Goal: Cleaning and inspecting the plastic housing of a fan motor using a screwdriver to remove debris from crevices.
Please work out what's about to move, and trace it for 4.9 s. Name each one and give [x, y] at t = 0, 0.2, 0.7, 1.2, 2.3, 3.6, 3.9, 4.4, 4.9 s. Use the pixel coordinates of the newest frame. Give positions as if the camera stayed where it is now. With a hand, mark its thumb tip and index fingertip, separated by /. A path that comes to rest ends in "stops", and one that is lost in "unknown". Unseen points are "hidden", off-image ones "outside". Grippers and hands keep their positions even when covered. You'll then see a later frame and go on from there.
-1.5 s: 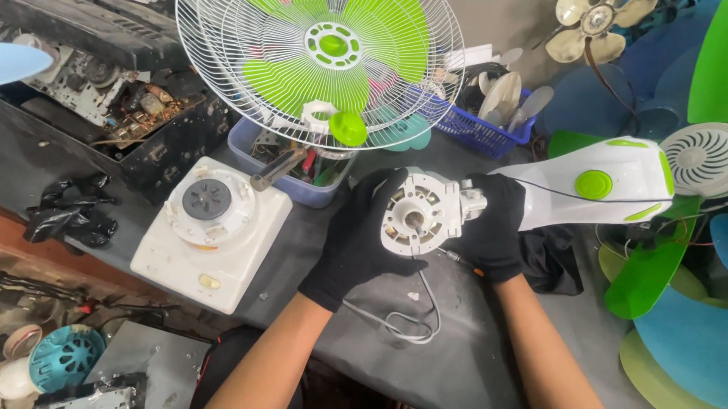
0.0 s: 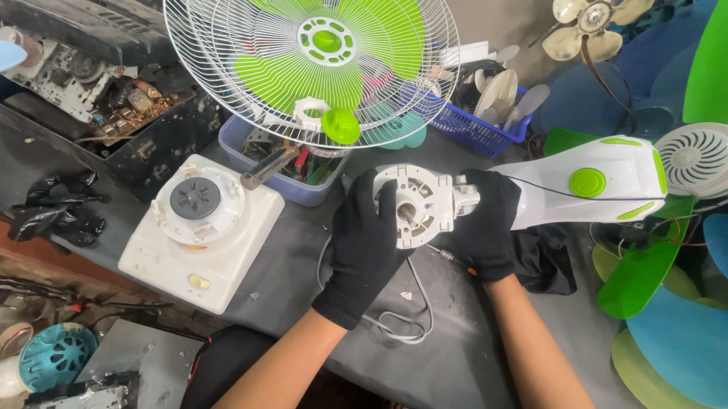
white and green fan body with motor housing: [528, 191] [528, 192] [532, 198] [543, 202] [522, 195] [528, 195] [548, 190] [541, 192] [547, 194]
orange and black screwdriver: [458, 264] [458, 264] [458, 264] [458, 264] [458, 264] [433, 192] [410, 183] hidden hidden
left hand: [408, 230]/[393, 177] [427, 231]/[388, 175] [379, 221]/[350, 200] [468, 278]/[465, 276] [460, 189]/[465, 203] [448, 220]/[458, 207] [430, 270]/[446, 245] [423, 264]/[446, 247] [421, 268]/[438, 257]
right hand: [440, 184]/[458, 175] [442, 182]/[459, 175] [444, 181]/[462, 176] [472, 185]/[478, 172] [483, 223]/[492, 192] [456, 204]/[455, 192] [424, 190]/[423, 186] [426, 204]/[399, 194] [431, 204]/[406, 195]

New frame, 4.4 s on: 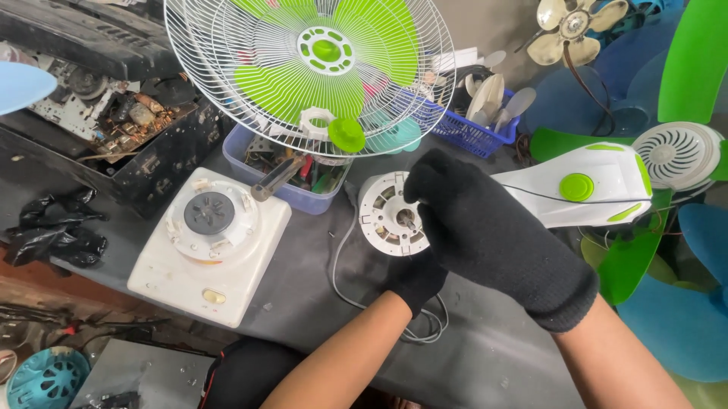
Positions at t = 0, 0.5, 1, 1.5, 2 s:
white and green fan body with motor housing: [532, 193] [537, 194] [545, 197] [551, 202] [551, 196]
left hand: [422, 267]/[444, 250] [419, 271]/[435, 259] [405, 279]/[415, 271] [407, 282]/[410, 277] [445, 263]/[442, 262]
right hand: [438, 214]/[412, 206] [438, 213]/[414, 205] [438, 204]/[422, 204] [432, 206]/[433, 202] [431, 207]/[437, 209]

